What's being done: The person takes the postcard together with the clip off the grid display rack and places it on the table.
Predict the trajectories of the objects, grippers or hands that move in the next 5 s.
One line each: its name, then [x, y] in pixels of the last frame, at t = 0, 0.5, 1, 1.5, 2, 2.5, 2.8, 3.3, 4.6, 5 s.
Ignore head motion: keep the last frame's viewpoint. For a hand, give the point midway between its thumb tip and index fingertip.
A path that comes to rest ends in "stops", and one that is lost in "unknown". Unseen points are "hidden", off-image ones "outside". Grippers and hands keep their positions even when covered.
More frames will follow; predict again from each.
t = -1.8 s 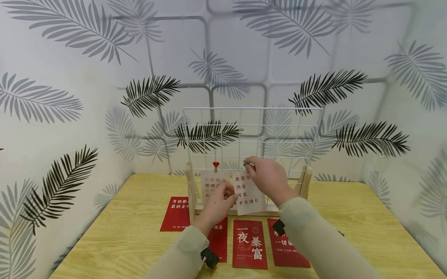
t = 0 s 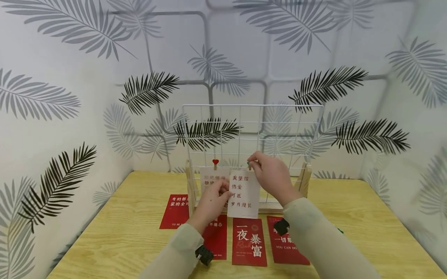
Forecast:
white postcard with red handwritten text: [244, 194] [238, 197] [227, 200] [210, 198] [195, 196] [179, 195] [173, 194] [162, 196] [147, 201] [146, 204]
teal heart clip: [250, 165] [257, 167] [266, 172] [275, 177] [283, 181] [291, 187] [295, 190] [300, 193] [337, 209] [343, 217]
left hand: [232, 186] [226, 189] [216, 191] [200, 189] [186, 188] [172, 187] [166, 187] [157, 188] [141, 193] [141, 195]
right hand: [248, 161] [255, 162] [264, 167] [271, 172] [279, 175] [286, 181] [290, 183] [295, 186] [327, 200] [333, 207]

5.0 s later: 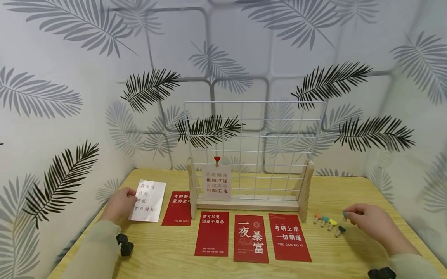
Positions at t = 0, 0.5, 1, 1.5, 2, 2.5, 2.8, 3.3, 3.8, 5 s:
teal heart clip: [345, 215] [350, 227] [349, 231] stops
left hand: [144, 192] [143, 195] [144, 197] [146, 198] [146, 193] [155, 185] [160, 182] [169, 180] [176, 181] [195, 183]
right hand: [335, 205] [339, 215] [339, 220] [338, 220] [338, 215] [331, 207] [324, 204] [309, 201] [294, 198] [252, 188]

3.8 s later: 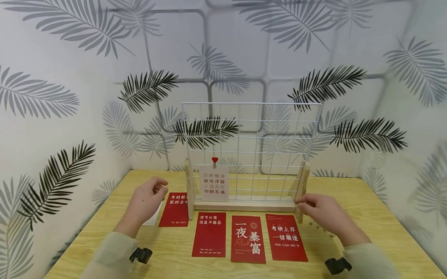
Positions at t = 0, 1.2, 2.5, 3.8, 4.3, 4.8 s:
left hand: [173, 182] [192, 184] [208, 180] [204, 179] stops
right hand: [290, 199] [249, 188] [217, 162] stops

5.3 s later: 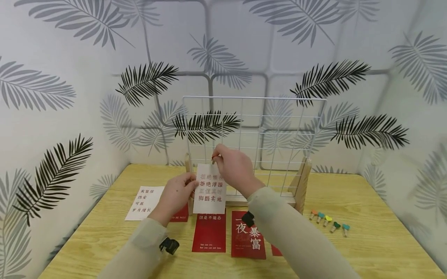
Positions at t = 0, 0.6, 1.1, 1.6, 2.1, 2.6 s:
white postcard with red and grey text: [210, 188] [197, 195] [184, 202] [169, 220] [164, 231] [161, 246]
red heart clip: [214, 160] [229, 169] [260, 179] [297, 192] [325, 206] [347, 217]
left hand: [202, 180] [190, 179] [178, 178] [166, 190] [163, 200] [162, 213]
right hand: [216, 156] [231, 165] [258, 176] [291, 186] [316, 198] [336, 208]

